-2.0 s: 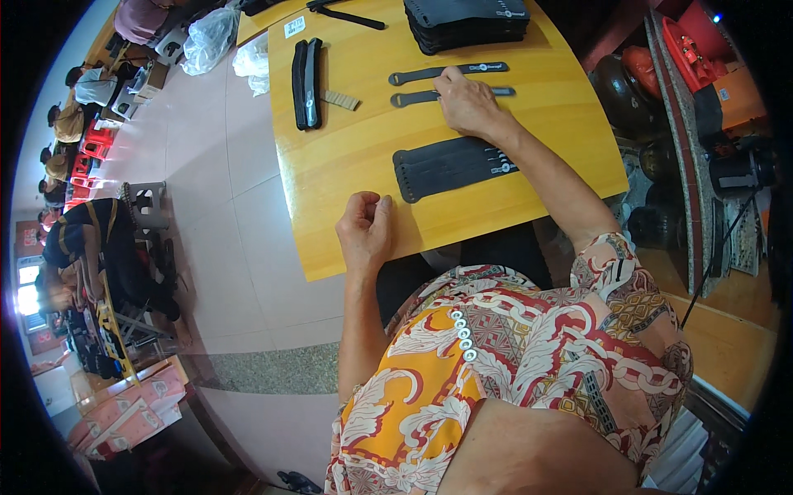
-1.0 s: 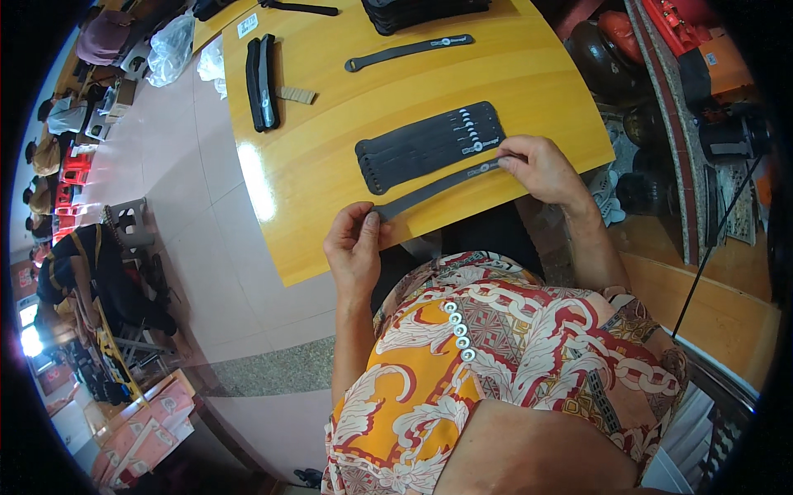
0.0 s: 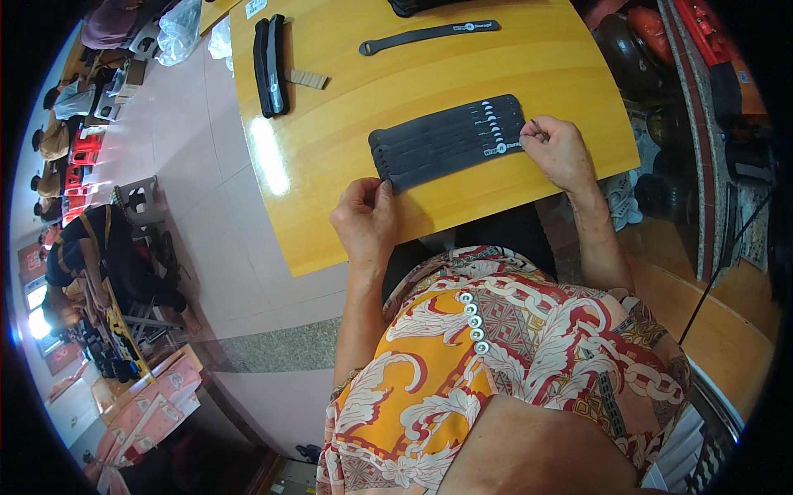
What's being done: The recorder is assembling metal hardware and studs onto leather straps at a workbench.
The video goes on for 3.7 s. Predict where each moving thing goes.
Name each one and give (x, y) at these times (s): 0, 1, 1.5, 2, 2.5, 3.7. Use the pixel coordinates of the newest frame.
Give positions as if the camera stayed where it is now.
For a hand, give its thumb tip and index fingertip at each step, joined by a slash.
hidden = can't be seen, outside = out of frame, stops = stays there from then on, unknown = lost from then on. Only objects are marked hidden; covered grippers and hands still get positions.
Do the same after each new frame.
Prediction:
black strap with white logo: (429, 33) (429, 33) (429, 33) (428, 34) (504, 151) (462, 176)
left hand: (383, 185)/(378, 185) (384, 182)/(376, 186) (384, 178)/(373, 185) (373, 184)/(369, 185) (393, 203)/(374, 177) (387, 202)/(383, 194)
right hand: (524, 138)/(526, 139) (523, 141)/(528, 139) (530, 136)/(548, 128) (428, 40)/(423, 31) (472, 146)/(471, 143) (526, 148)/(526, 146)

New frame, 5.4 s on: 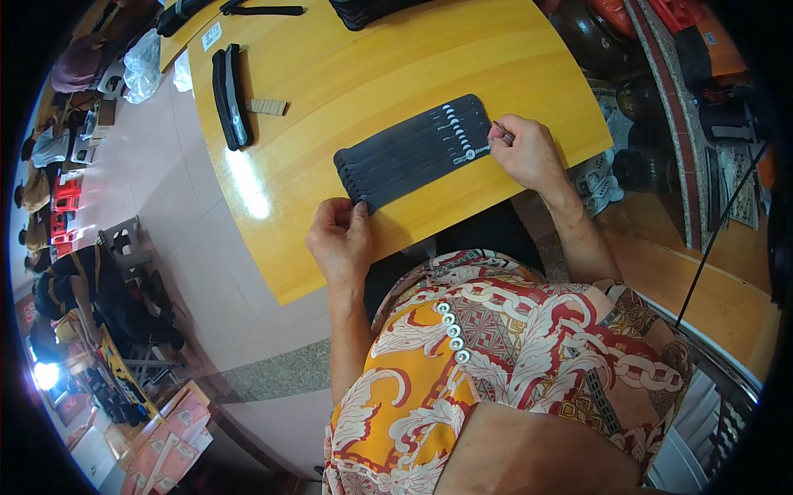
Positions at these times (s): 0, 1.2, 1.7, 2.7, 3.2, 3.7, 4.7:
small tan gauge strip: (268, 106) (268, 106) (268, 106) (342, 178) (339, 178) (323, 188) (323, 188)
left hand: (358, 206)/(351, 207) (365, 196)/(351, 208) (295, 118)/(287, 107) (357, 208)/(353, 202) (354, 201)/(348, 198) (426, 160)/(405, 124) (361, 195)/(342, 179)
right hand: (496, 137)/(498, 138) (461, 119)/(470, 116) (509, 97)/(507, 98) (499, 108)/(502, 105) (497, 102)/(496, 99) (429, 111)/(427, 106) (469, 104)/(489, 97)

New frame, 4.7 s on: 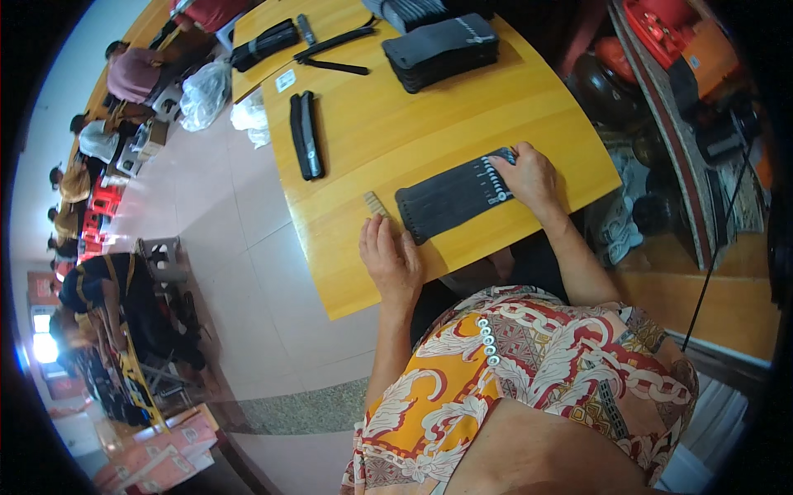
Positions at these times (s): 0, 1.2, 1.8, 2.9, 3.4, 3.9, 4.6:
sheet of overlapping black straps: (456, 194) (452, 203) (457, 128) (436, 40) (433, 43) (437, 37) (437, 37)
bundle of plain black straps: (297, 137) (297, 137) (297, 137) (297, 137) (297, 137) (289, 126) (326, 157)
bundle of dark straps with white logo: (310, 135) (310, 135) (310, 135) (310, 135) (310, 135) (304, 128) (344, 153)
left hand: (404, 237)/(389, 221) (364, 222)/(402, 209) (388, 158)/(369, 128) (387, 53)/(376, 53) (387, 62)/(372, 60) (314, 150)/(290, 139) (347, 179)/(331, 166)
right hand: (498, 160)/(514, 154) (510, 178)/(520, 159) (522, 111)/(522, 101) (486, 31)/(490, 32) (484, 35)/(485, 32) (523, 102)/(523, 104) (337, 155)/(346, 163)

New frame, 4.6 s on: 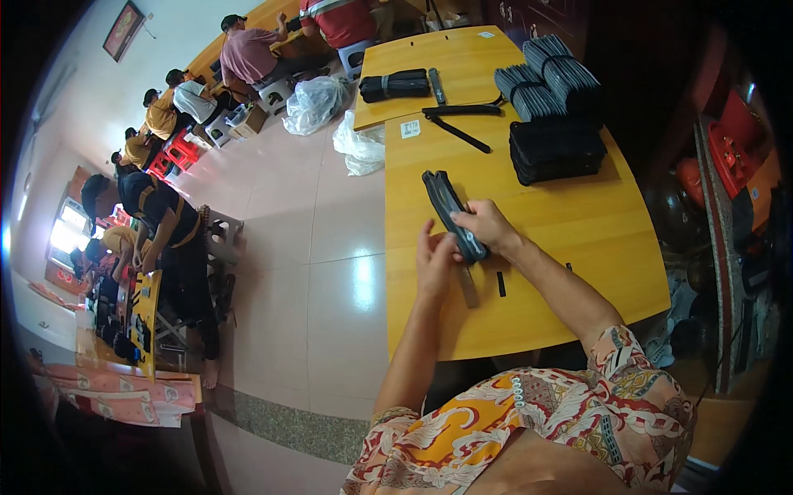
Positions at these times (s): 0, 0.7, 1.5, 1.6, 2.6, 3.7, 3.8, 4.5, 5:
small tan gauge strip: (468, 286) (468, 286) (457, 245) (455, 242) (450, 247) stops
bundle of plain black straps: (442, 212) (416, 221) (431, 209) stops
bundle of dark straps with white logo: (457, 214) (549, 239) (539, 237) (538, 237) (533, 305) (494, 276) (491, 275) (504, 280) (504, 287)
thin metal pick: hidden hidden hidden hidden hidden hidden (513, 305) (494, 324) (493, 328)
left hand: (452, 237)/(438, 220) (425, 218)/(412, 221) (461, 270)/(461, 258) (459, 266)/(458, 253) (515, 332)/(507, 329) (473, 291)/(491, 291) (468, 287)/(488, 289) (477, 293)/(497, 290) (481, 297)/(496, 296)
right hand: (451, 214)/(455, 223) (542, 245)/(548, 250) (534, 247)/(541, 249) (532, 248)/(540, 250) (557, 276)/(558, 249) (527, 299)/(521, 296) (518, 308)/(513, 303) (503, 332)/(498, 324) (504, 332)/(500, 323)

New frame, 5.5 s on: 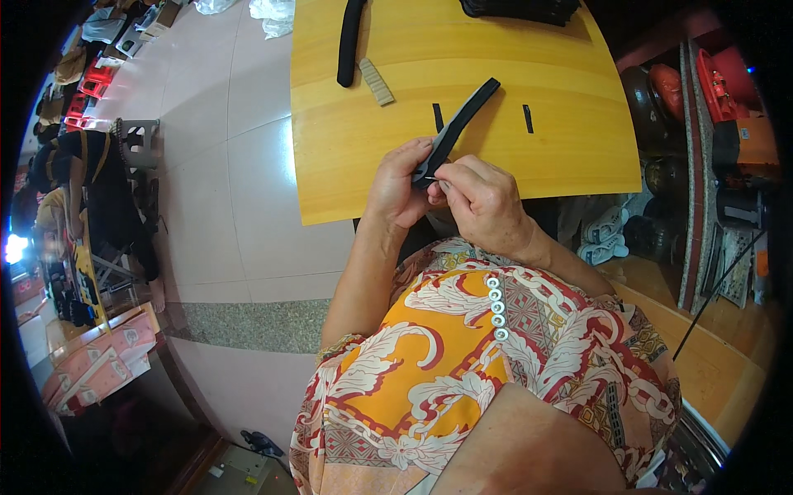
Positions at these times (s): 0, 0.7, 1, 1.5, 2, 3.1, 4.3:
bundle of dark straps with white logo: (452, 131) (471, 132) (449, 111) (476, 119) (448, 104) (450, 101) (461, 113)
thin metal pick: (432, 178) (443, 179) (452, 176) (454, 174) (461, 170) (483, 162) (469, 175)
left hand: (425, 143)/(442, 144) (444, 147)/(452, 151) (451, 142)/(452, 134) (446, 139)/(462, 133) (442, 111)/(455, 129) (428, 99)/(464, 116) (445, 113)/(466, 129)
right hand: (451, 183)/(444, 175) (459, 184)/(455, 176) (470, 180)/(463, 171) (467, 181)/(469, 171) (472, 181)/(474, 175) (491, 177)/(498, 179) (480, 183)/(483, 178)

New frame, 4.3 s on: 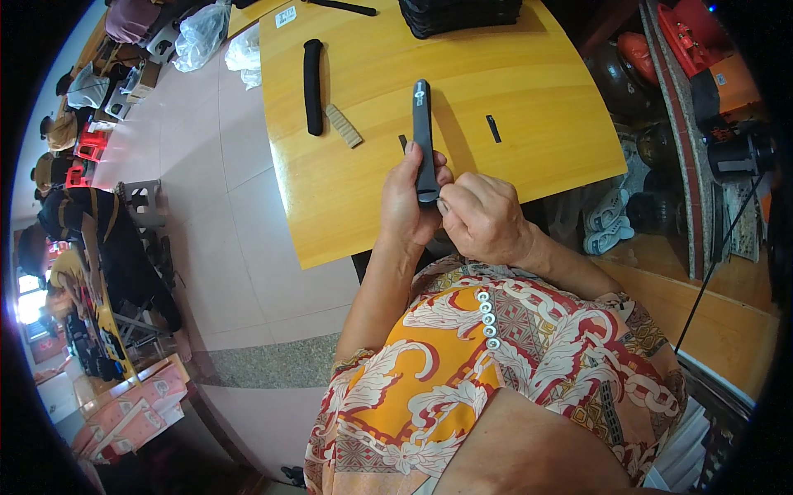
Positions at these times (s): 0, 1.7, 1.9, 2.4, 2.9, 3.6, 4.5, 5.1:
bundle of dark straps with white logo: (424, 140) (419, 156) (412, 157) (407, 201) (365, 181) (403, 160) (399, 154) (405, 148)
black strap with white logo: hidden (399, 202) (394, 194) (558, 32) (451, 46) (441, 50) stops
thin metal pick: (439, 199) hidden hidden hidden hidden (412, 216) (411, 211) (416, 211)
left hand: (408, 144)/(431, 154) (402, 208)/(411, 189) (408, 204)/(423, 190) (383, 261)/(406, 234) (351, 219)/(378, 203) (382, 183)/(411, 172) (384, 179)/(408, 169) (404, 178)/(416, 173)
right hand: (451, 205)/(451, 200) (421, 195)/(416, 189) (415, 189)/(413, 186) (572, 7)/(571, 17) (425, 59)/(434, 62) (427, 213)/(422, 207) (427, 210)/(425, 208) (432, 214)/(429, 209)

